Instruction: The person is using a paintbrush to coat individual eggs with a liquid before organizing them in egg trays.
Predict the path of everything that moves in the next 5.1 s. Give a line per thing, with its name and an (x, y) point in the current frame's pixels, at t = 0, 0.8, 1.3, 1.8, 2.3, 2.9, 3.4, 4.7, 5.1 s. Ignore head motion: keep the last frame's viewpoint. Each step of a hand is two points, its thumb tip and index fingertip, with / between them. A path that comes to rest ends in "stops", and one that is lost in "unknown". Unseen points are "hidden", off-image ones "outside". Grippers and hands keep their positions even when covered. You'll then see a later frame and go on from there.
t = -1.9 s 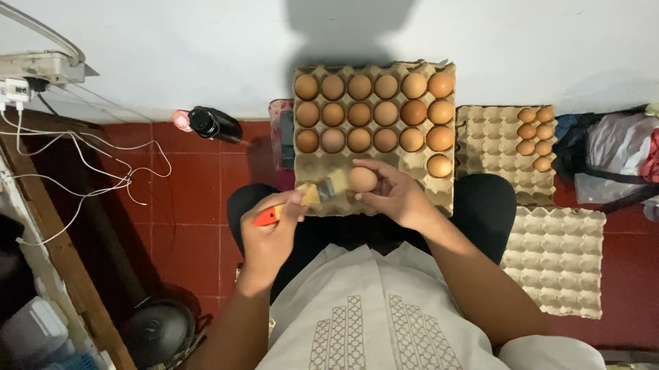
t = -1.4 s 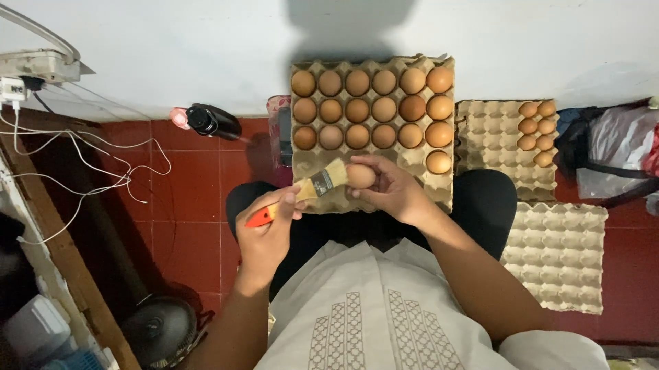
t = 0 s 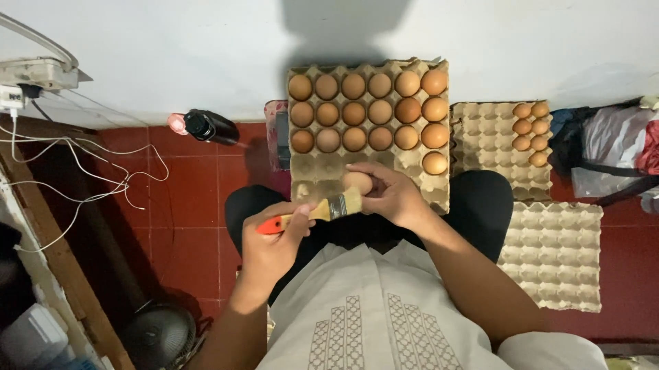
paintbrush with orange-tipped handle: (313, 212) (326, 214) (308, 202) (301, 203) (301, 210) (308, 204) (313, 210) (328, 204) (331, 207)
left hand: (309, 209)/(315, 205) (326, 215)/(330, 213) (302, 203)/(309, 209) (295, 204)/(303, 209) (295, 211)/(299, 206) (305, 206)/(309, 197) (310, 206)/(314, 203) (322, 204)/(326, 202) (325, 208)/(330, 204)

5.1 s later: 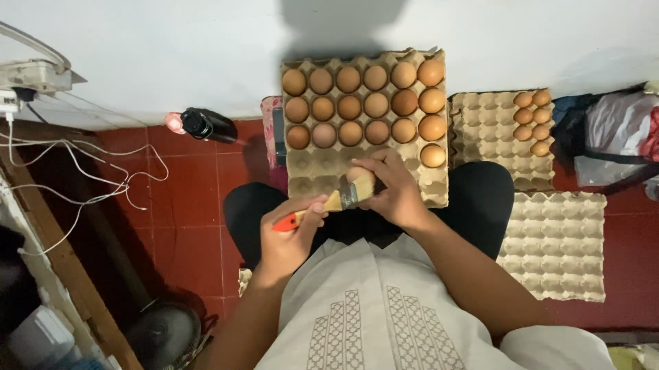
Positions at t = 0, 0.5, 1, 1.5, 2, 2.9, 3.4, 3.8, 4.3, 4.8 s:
paintbrush with orange-tipped handle: (326, 203) (294, 186) (310, 187) (306, 187) (309, 189) (308, 189) (310, 191) (314, 198) (305, 200) (305, 193)
left hand: (320, 204)/(325, 200) (279, 185)/(290, 180) (300, 189)/(308, 185) (295, 188)/(304, 181) (293, 192)/(303, 187) (299, 189)/(306, 186) (303, 191)/(309, 190) (309, 202)/(313, 202) (299, 202)/(306, 199) (297, 194)/(303, 190)
right hand: (349, 193)/(352, 158) (352, 178)/(358, 150) (349, 177)/(356, 154) (346, 177)/(356, 159) (353, 177)/(353, 158) (350, 177)/(355, 163) (354, 174)/(354, 163) (354, 177)/(354, 161) (352, 174)/(352, 163) (361, 174)/(352, 167)

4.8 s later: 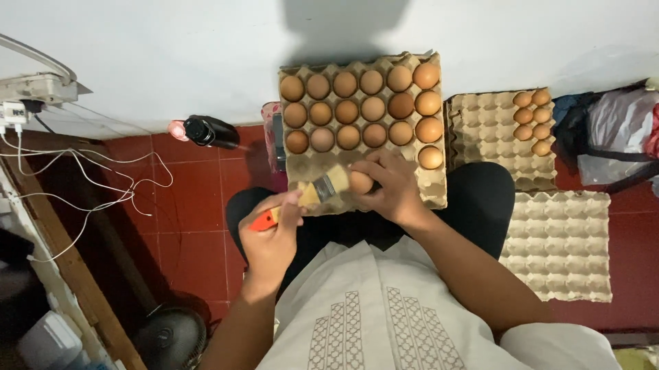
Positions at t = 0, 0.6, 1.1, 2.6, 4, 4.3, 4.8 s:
paintbrush with orange-tipped handle: (303, 197) (310, 202) (317, 210) (329, 211) (323, 202) (291, 198) (290, 195)
left hand: (295, 198)/(301, 194) (303, 207)/(303, 205) (314, 216)/(315, 215) (327, 212)/(327, 210) (320, 205)/(321, 204) (283, 197)/(289, 195) (283, 197)/(286, 195)
right hand: (358, 177)/(349, 171) (353, 181)/(348, 164) (350, 183)/(350, 164) (349, 183)/(349, 164) (352, 186)/(352, 163) stops

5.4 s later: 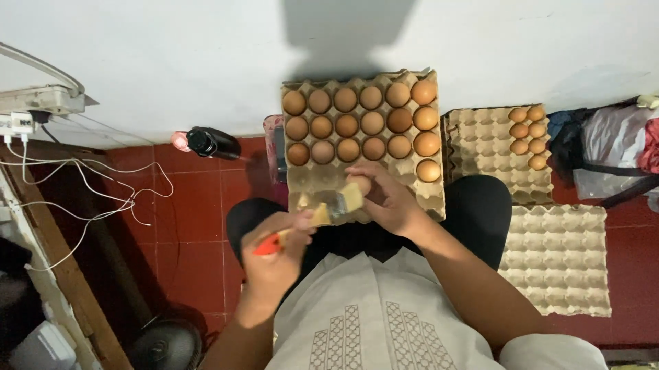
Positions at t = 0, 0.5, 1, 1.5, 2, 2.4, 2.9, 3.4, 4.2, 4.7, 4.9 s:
paintbrush with orange-tipped handle: (314, 218) (319, 217) (320, 216) (324, 218) (323, 216) (300, 205) (294, 204) (300, 208) (294, 207) (319, 215) (298, 202)
left hand: (311, 220)/(313, 219) (311, 220)/(315, 219) (313, 219)/(317, 219) (323, 217)/(325, 215) (321, 217)/(324, 216) (292, 206)/(300, 205) (284, 204)/(292, 199) (289, 212)/(292, 208) (288, 207)/(293, 204) (307, 213)/(313, 212) (288, 206)/(293, 199)
right hand: (353, 198)/(354, 170) (352, 197)/(355, 169) (351, 200)/(352, 170) (352, 201)/(349, 174) (352, 200)/(346, 173) (349, 207)/(352, 173) (352, 202)/(351, 171) (365, 189)/(359, 161) (366, 184)/(355, 162) (362, 185)/(343, 163) (368, 182)/(349, 164)

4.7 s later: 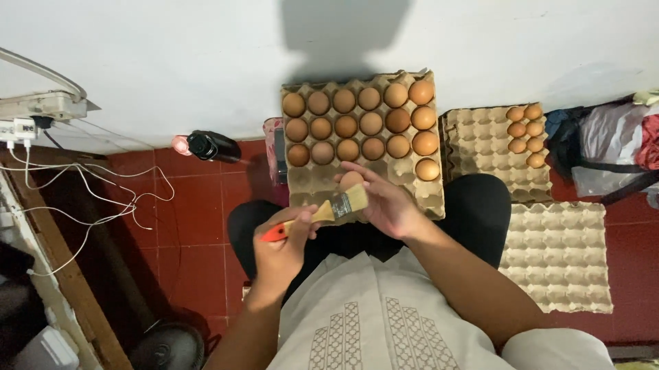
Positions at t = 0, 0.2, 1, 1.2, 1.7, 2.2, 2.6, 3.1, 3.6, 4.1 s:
paintbrush with orange-tipped handle: (319, 214) (299, 201) (316, 202) (294, 194) (301, 198) (310, 206) (305, 208) (314, 211) (312, 205) (311, 204)
left hand: (307, 213)/(313, 211) (289, 206)/(293, 199) (305, 201)/(310, 196) (281, 190)/(288, 186) (288, 199)/(294, 192) (300, 206)/(303, 203) (299, 211)/(300, 213) (308, 214)/(309, 214) (297, 212)/(304, 210) (298, 206)/(303, 203)
right hand: (362, 184)/(343, 163) (367, 181)/(348, 164) (366, 174)/(348, 161) (366, 177)/(348, 164) (363, 180)/(348, 163) (366, 175)/(351, 158) (369, 172)/(352, 161) (366, 168)/(347, 152) (367, 174)/(348, 164) (366, 175)/(349, 157)

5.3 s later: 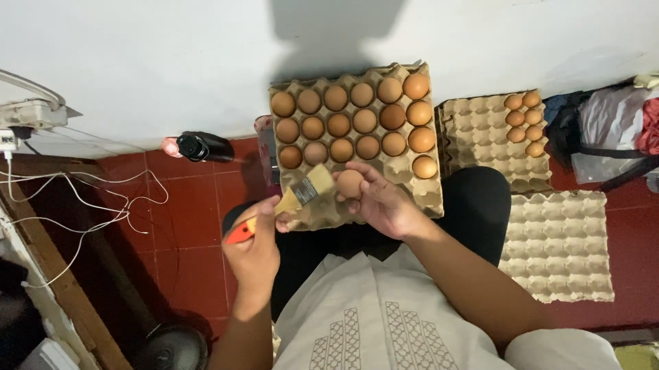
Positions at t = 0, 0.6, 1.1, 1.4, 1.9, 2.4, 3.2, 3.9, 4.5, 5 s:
paintbrush with orange-tipped handle: (283, 205) (309, 228) (317, 229) (294, 217) (289, 214) (287, 213) (305, 216) (284, 208) stops
left hand: (270, 206)/(276, 199) (300, 239)/(302, 236) (309, 241)/(311, 233) (286, 222)/(288, 214) (279, 217)/(285, 214) (277, 215)/(282, 212) (298, 217)/(301, 214) (275, 212)/(275, 209) (266, 212)/(277, 205) (263, 207)/(279, 202)
right hand: (362, 183)/(347, 163) (360, 183)/(345, 179) (364, 177)/(350, 167) (361, 180)/(346, 165) (358, 182)/(344, 161) (358, 182)/(341, 164) (357, 183)/(341, 167) (359, 184)/(341, 170) (358, 191)/(347, 170) (359, 194)/(346, 166)

